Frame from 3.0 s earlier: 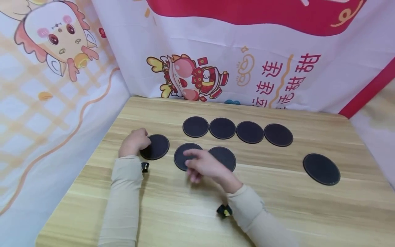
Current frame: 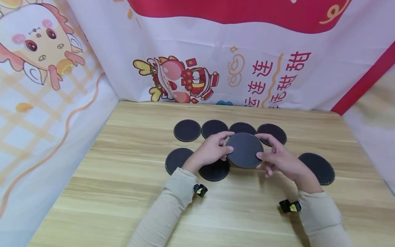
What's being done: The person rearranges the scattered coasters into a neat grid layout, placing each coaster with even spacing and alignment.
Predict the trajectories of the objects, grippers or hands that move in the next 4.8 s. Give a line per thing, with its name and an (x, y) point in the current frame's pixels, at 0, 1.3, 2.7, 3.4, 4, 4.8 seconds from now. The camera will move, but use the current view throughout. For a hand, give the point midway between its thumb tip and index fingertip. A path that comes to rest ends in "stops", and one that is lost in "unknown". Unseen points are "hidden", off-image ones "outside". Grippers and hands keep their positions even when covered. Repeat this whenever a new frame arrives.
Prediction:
round black coaster: (244, 150) (246, 167) (251, 170) stops
round black coaster: (317, 169) (317, 169) (318, 168) (312, 168) (306, 153) (293, 160)
left hand: (231, 141) (232, 157) (238, 158) (299, 165) (282, 148) (270, 155)
right hand: (252, 146) (252, 161) (319, 158) (319, 168) (312, 150) (298, 151)

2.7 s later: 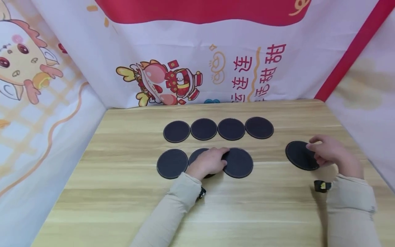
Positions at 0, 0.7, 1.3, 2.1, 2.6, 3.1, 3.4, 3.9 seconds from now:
round black coaster: (302, 155) (296, 156) (288, 142) (278, 150) (274, 156) (272, 159) stops
left hand: (226, 154) (284, 154) (266, 140) (256, 148) (253, 151) (250, 154) stops
right hand: (303, 145) (304, 155) (295, 138) (282, 141) (279, 147) (277, 153) (278, 155) (280, 155)

